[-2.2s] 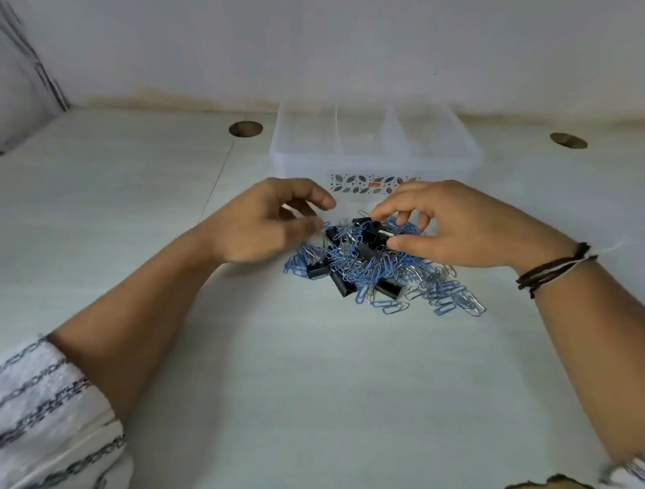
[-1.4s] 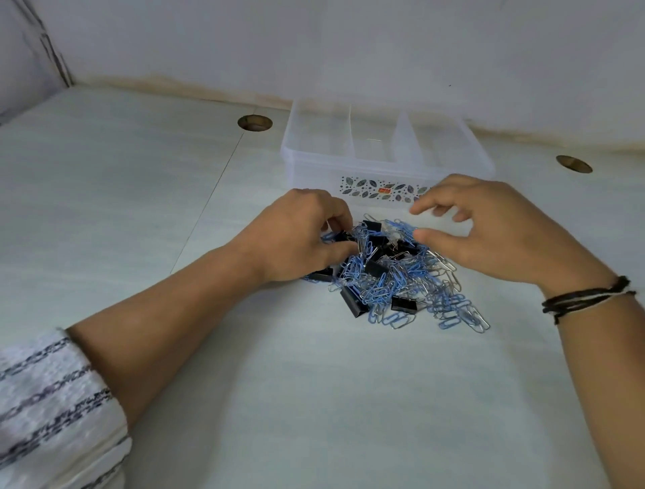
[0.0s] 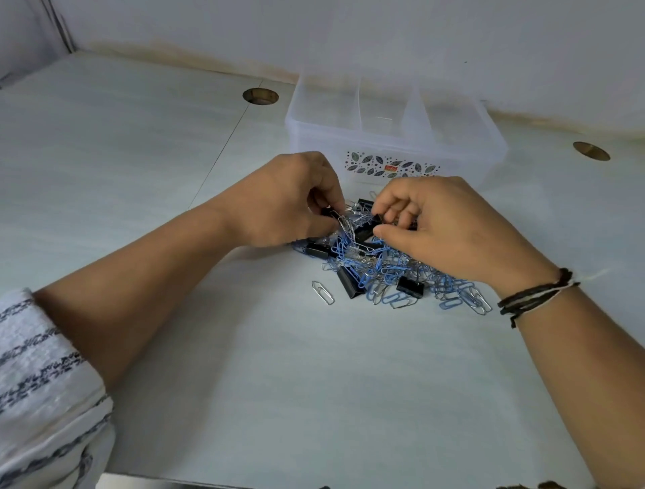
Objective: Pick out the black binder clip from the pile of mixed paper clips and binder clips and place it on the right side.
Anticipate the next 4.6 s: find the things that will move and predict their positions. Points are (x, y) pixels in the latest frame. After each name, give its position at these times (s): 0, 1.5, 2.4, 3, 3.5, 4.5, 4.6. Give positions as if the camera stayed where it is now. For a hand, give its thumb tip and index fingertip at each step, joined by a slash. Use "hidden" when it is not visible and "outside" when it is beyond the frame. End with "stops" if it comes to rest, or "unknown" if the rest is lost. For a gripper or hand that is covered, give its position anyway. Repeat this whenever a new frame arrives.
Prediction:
black binder clip: (317, 250) (317, 250) (317, 250) (317, 250) (317, 250) (323, 241) (314, 237)
black binder clip: (367, 206) (440, 205) (446, 212) (451, 216) stops
black binder clip: (331, 213) (370, 215) (353, 211) (347, 193) (282, 205) hidden hidden
black binder clip: (404, 227) (404, 227) (412, 230) (468, 185) hidden hidden hidden
left hand: (335, 225)/(344, 211) (371, 211)/(364, 208) (345, 219)/(357, 202) (351, 207)/(358, 199) (301, 179)/(308, 173) (330, 258)/(324, 245) (321, 255)/(324, 240)
right hand: (376, 229)/(372, 216) (428, 219)/(429, 205) (411, 237)/(414, 227) (462, 194)/(454, 185) (360, 233)/(381, 223) (452, 195)/(455, 176) (406, 216)/(403, 203)

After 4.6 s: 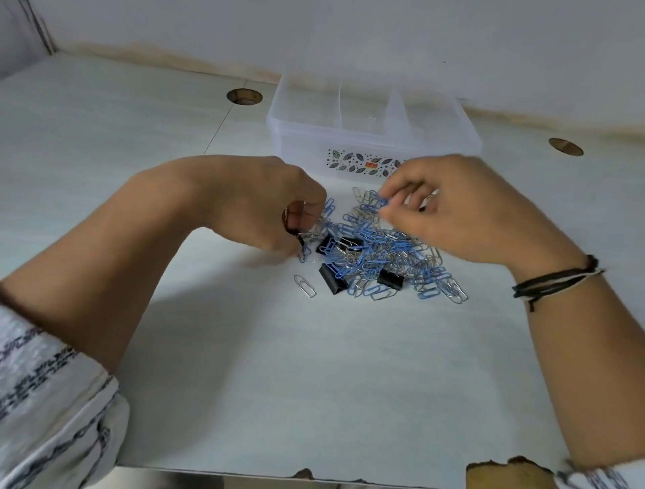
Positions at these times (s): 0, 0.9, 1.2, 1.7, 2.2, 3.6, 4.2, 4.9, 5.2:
large black binder clip: (333, 279) (333, 279) (333, 279) (333, 279) (333, 279) (352, 206) (354, 204) (320, 187) (282, 180)
black binder clip: (326, 244) (326, 244) (327, 247) (319, 219) hidden hidden hidden hidden hidden
black binder clip: (350, 244) (374, 248) (368, 253) hidden hidden hidden hidden hidden hidden
left hand: (303, 250)/(306, 236) (303, 224)/(317, 194) (337, 265)/(338, 241) (306, 233)/(325, 215) (334, 223)/(306, 199) (352, 232)/(369, 184) (358, 232)/(354, 177) (334, 213)/(325, 171) (317, 211)/(307, 181)
right hand: (384, 211)/(381, 199) (376, 262)/(362, 241) (380, 247)/(370, 235) (382, 245)/(374, 239) (423, 227)/(452, 232) (419, 193)/(420, 179) (364, 203)/(362, 193) (375, 213)/(375, 202) (414, 220)/(411, 209)

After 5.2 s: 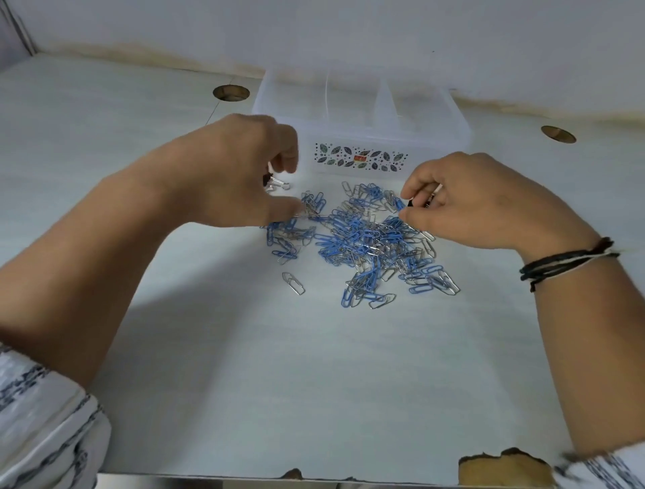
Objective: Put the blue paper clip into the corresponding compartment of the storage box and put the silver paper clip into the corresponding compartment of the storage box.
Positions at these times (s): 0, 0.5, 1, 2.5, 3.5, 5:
bunch of blue and silver paper clips: (371, 240) (375, 228) (402, 151) hidden (444, 125) (444, 125)
left hand: (303, 206)/(291, 175) (362, 231)/(376, 210) (378, 142)/(382, 137) (356, 220)/(368, 217) (422, 80)/(428, 57) (353, 185)/(360, 183)
right hand: (403, 212)/(400, 201) (387, 236)/(378, 219) (427, 161)/(427, 154) (385, 226)/(376, 220) (471, 67)/(452, 59) (405, 196)/(404, 194)

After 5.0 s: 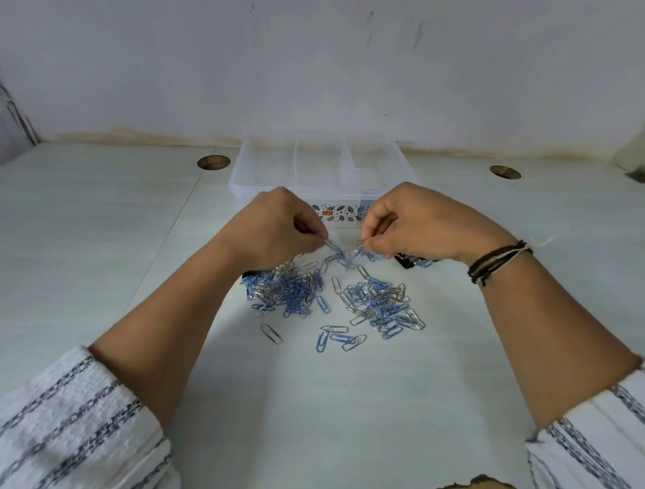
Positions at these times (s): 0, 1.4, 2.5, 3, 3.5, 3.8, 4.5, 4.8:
left hand: (320, 239)/(326, 237) (322, 285)/(333, 269) (346, 175)/(351, 154) (315, 287)/(323, 253) (314, 276)/(325, 267) (313, 260)/(324, 258) (389, 138)/(386, 127) (303, 245)/(313, 226)
right hand: (366, 246)/(364, 244) (358, 278)/(351, 266) (408, 153)/(391, 145) (326, 286)/(328, 255) (338, 267)/(327, 264) (349, 249)/(341, 246) (401, 140)/(394, 139) (351, 186)/(336, 186)

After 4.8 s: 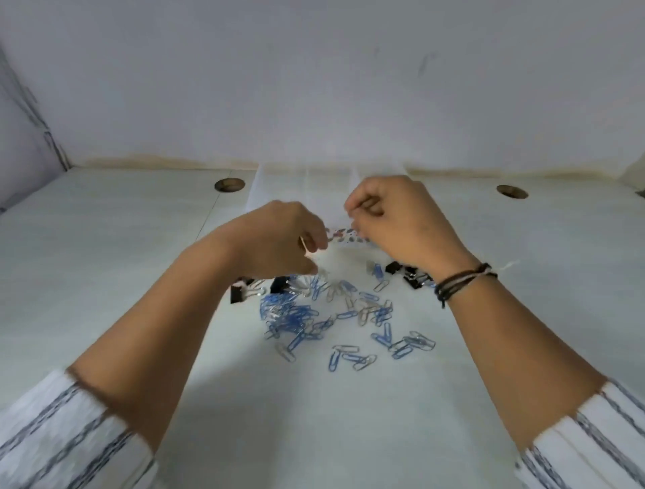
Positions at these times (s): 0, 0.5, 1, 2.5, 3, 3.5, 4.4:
left hand: (317, 266)/(326, 247) (267, 286)/(278, 257) (241, 256)/(255, 238) (333, 242)/(334, 236) (383, 185)/(379, 169) (344, 325)/(341, 262) (317, 310)/(336, 287)
right hand: (362, 209)/(348, 209) (316, 268)/(307, 260) (303, 292)/(265, 279) (373, 234)/(371, 229) (420, 179)/(403, 172) (342, 326)/(345, 273) (351, 335)/(338, 299)

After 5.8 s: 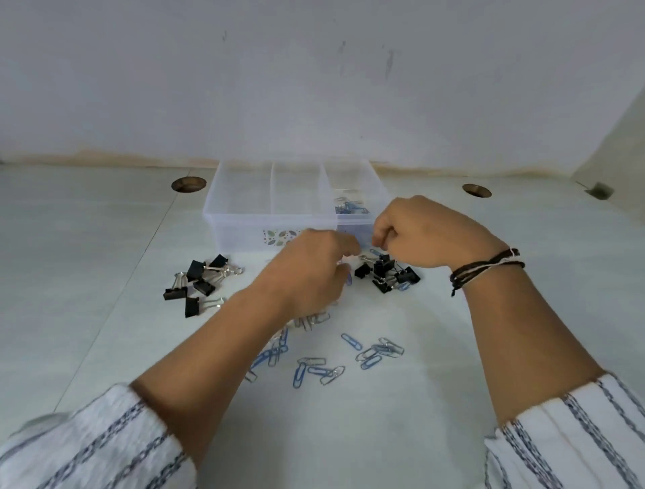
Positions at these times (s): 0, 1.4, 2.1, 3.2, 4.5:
black binder clip: (363, 270) (363, 270) (363, 270) (363, 270) (352, 310)
left hand: (343, 259)/(359, 250) (270, 241)/(297, 244) (297, 259)/(330, 256) (342, 272)/(368, 254) (289, 321)/(300, 283)
right hand: (398, 239)/(377, 251) (361, 265)/(340, 263) (419, 252)/(404, 259) (454, 340)/(389, 306) (372, 300)/(358, 297)

